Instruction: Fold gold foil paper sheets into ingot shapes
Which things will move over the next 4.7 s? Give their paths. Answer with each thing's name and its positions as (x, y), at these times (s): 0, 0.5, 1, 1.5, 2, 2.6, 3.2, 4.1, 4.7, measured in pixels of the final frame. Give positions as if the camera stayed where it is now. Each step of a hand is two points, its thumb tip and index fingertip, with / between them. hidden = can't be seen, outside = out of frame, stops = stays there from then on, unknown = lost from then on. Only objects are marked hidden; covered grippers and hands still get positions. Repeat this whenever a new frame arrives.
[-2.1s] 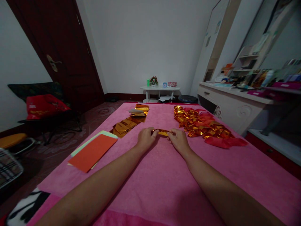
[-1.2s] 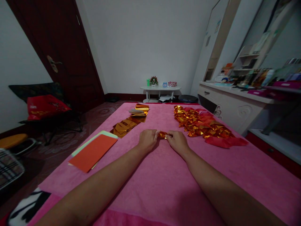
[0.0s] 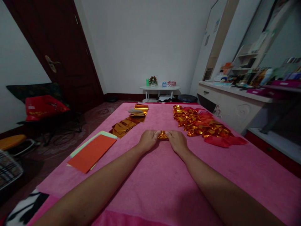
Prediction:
left hand: (160, 131)/(159, 140) (157, 127)/(157, 136) (157, 128)/(157, 137) (157, 127)/(156, 137) (155, 125)/(154, 135) (156, 128)/(158, 132) (157, 129)/(158, 131) (157, 129)/(156, 135) (156, 128)/(156, 135)

